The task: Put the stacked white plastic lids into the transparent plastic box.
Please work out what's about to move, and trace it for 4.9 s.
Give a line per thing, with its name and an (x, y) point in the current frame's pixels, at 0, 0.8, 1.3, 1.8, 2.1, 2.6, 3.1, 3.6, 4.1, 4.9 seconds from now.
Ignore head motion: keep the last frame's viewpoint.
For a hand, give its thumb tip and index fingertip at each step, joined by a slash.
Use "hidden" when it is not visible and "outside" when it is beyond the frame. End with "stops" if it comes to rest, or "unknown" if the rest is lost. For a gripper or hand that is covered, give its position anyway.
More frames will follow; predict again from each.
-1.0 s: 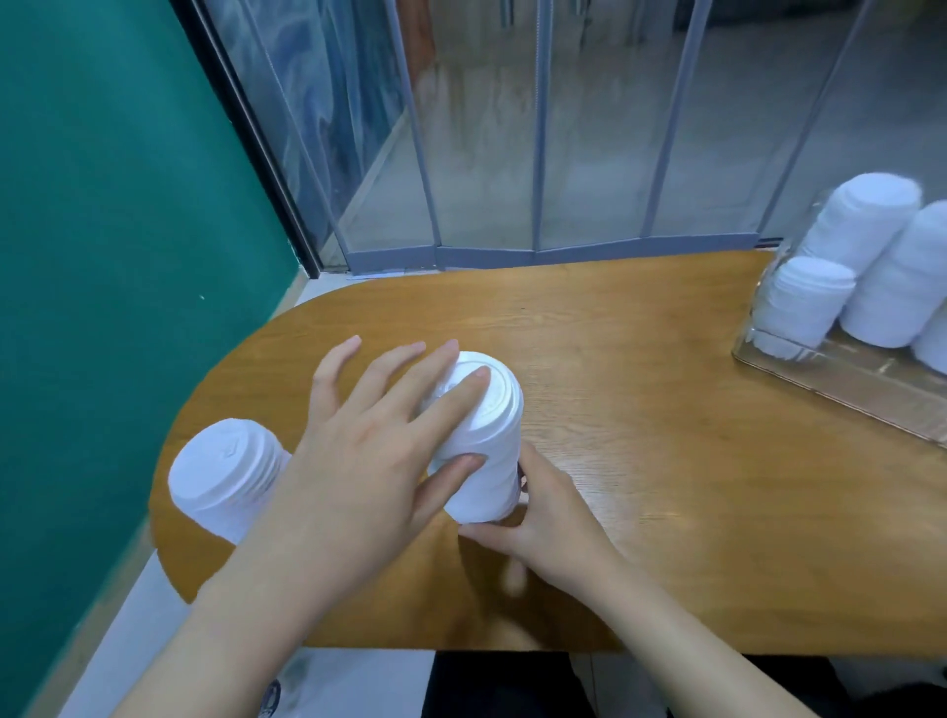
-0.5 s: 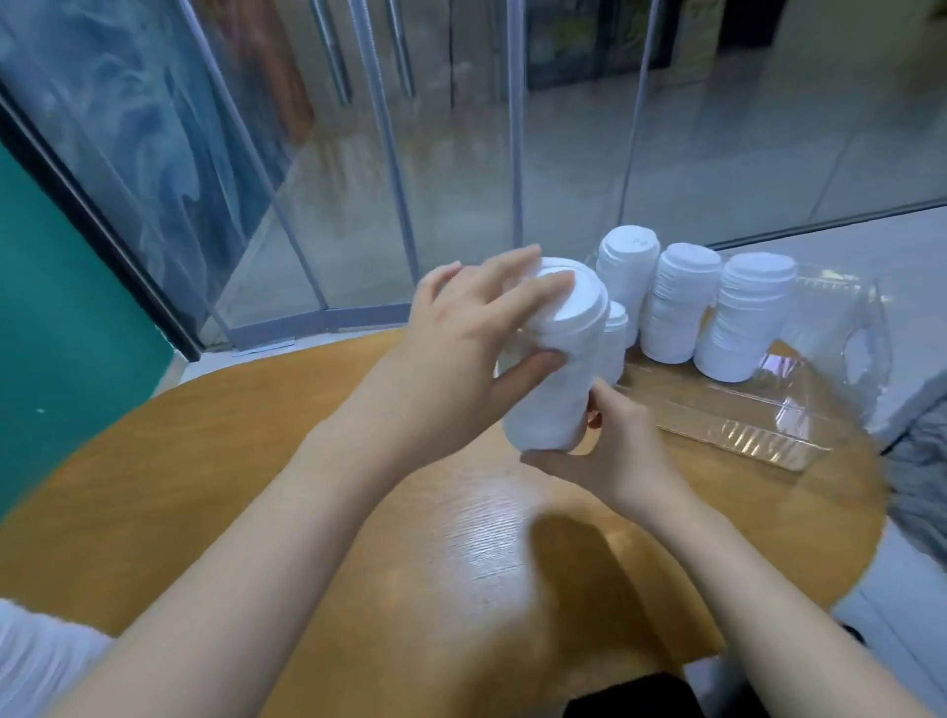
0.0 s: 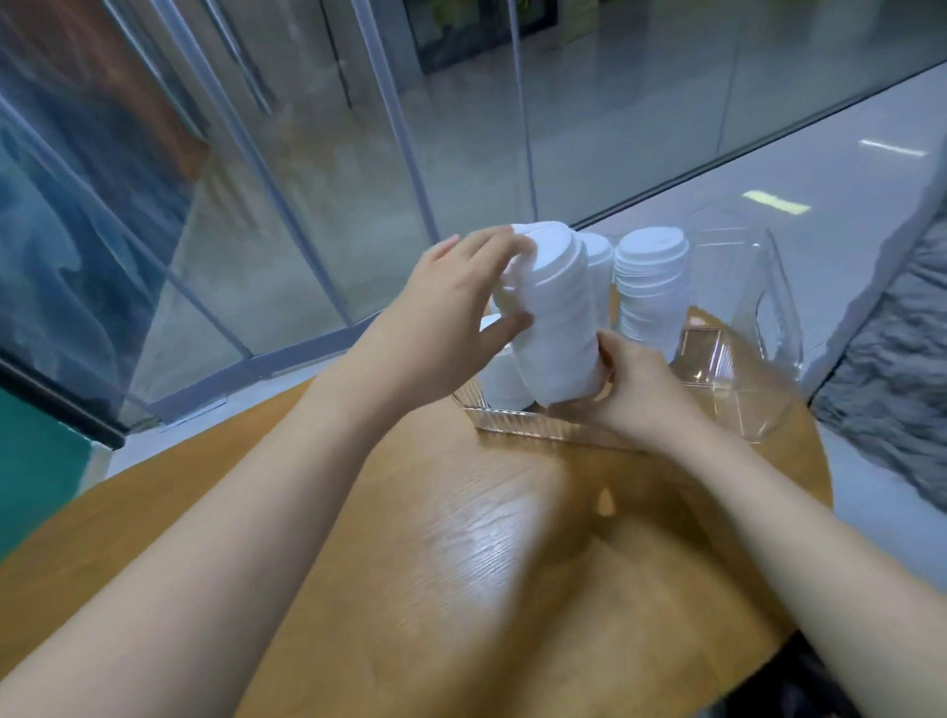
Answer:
stack of white plastic lids: (555, 317) (565, 329) (573, 338) (576, 340) (571, 364) stops
left hand: (520, 316)/(522, 259) (539, 325)/(549, 274) (546, 339)/(561, 285) (547, 340)/(564, 292) (553, 334)/(567, 270) (384, 522)/(372, 423) outside outside outside outside
right hand: (547, 414)/(564, 358) (562, 410)/(576, 358) (565, 420)/(579, 365) (581, 405)/(596, 369) (608, 390)/(623, 357) (483, 515)/(492, 469) outside outside outside outside

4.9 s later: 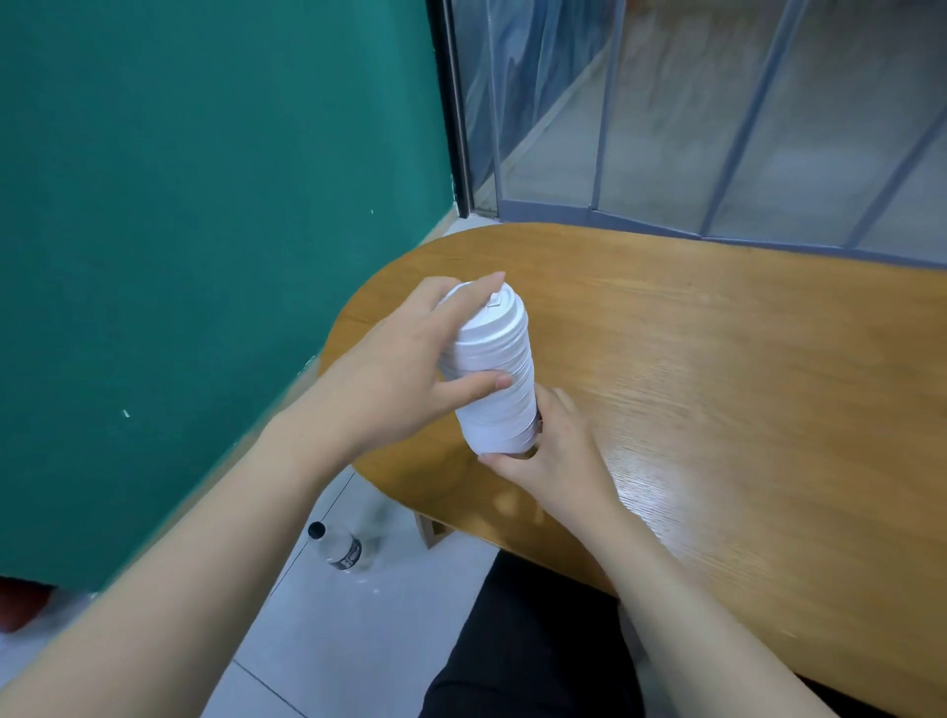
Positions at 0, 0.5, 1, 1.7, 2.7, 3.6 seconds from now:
stack of white plastic lids: (493, 369) outside outside outside outside outside
left hand: (506, 374)/(500, 273) outside outside outside outside outside
right hand: (481, 454)/(506, 385) (930, 503)/outside outside outside outside outside

